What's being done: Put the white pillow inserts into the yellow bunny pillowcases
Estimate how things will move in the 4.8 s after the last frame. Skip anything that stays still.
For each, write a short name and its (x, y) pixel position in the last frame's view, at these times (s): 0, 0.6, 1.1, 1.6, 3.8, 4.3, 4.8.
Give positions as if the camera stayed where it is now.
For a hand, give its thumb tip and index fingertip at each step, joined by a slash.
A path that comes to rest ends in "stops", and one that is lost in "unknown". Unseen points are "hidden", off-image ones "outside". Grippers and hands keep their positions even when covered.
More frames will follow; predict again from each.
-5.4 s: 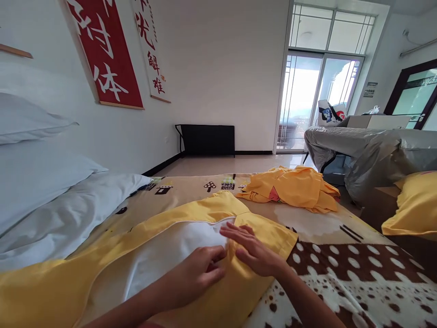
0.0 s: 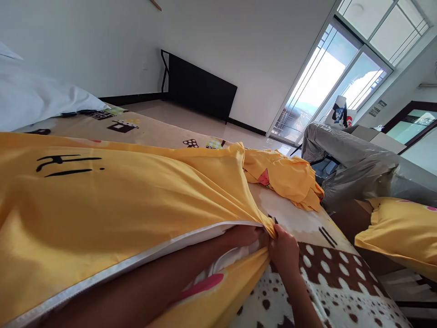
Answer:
yellow bunny pillowcase: (133, 214) (132, 212) (140, 211) (142, 213) (137, 210) (138, 206) (144, 204)
white pillow insert: (182, 249) (183, 248) (203, 258) (203, 247) (220, 260) hidden hidden
right hand: (274, 237)/(269, 233) (270, 229)/(269, 223) (278, 241)/(272, 237) (276, 238)/(270, 231) (268, 228)/(271, 232) (272, 225)/(262, 234) (264, 232)/(259, 228)

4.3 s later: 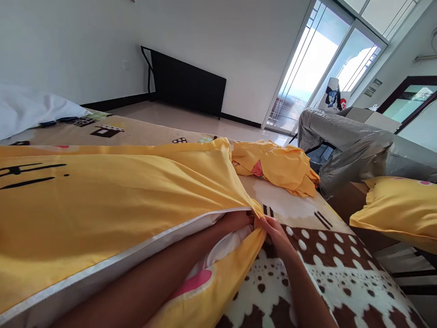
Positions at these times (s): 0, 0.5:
right hand: (262, 215)/(254, 224) (255, 223)/(251, 219)

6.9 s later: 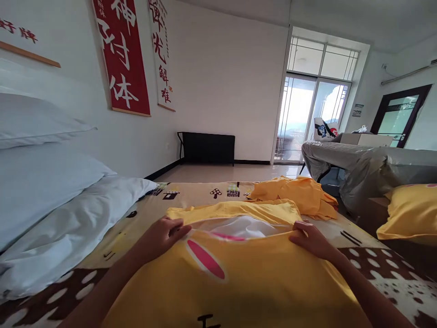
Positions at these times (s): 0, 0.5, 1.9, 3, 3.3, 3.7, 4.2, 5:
yellow bunny pillowcase: (232, 273) (232, 268) (234, 266) (234, 272) (234, 269) (225, 250) (222, 257) (230, 260)
white pillow insert: (239, 228) (242, 219) (243, 224) (255, 228) (258, 229) (257, 245) (228, 232) (250, 234)
left hand: (190, 227)/(175, 240) (193, 222)/(189, 227) (240, 221)/(244, 219) (238, 239)/(240, 242) (239, 235)/(241, 236) (241, 240)/(242, 245) (190, 233)/(182, 238) (185, 243)/(177, 248)
right hand: (289, 237)/(297, 240) (285, 230)/(288, 236) (245, 236)/(239, 235) (256, 234)/(254, 241) (281, 230)/(274, 225) (286, 242)/(282, 248) (270, 229)/(265, 226) (208, 235)/(208, 237)

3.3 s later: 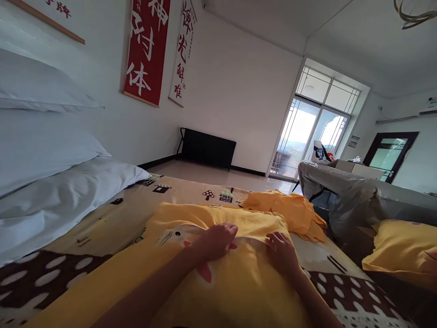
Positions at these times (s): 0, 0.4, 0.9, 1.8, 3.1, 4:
yellow bunny pillowcase: (218, 278) (212, 256) (208, 262) (216, 267) stops
white pillow insert: (249, 239) (245, 256) (219, 236) (241, 243) (237, 241) (236, 240)
left hand: (230, 241)/(232, 242) (231, 248)/(231, 253) (180, 230)/(170, 235) (173, 241)/(163, 245) unknown
right hand: (272, 243)/(266, 237) (275, 258)/(270, 264) (262, 240)/(257, 237) (198, 236)/(197, 239) (188, 253)/(180, 256) (182, 246)/(179, 244)

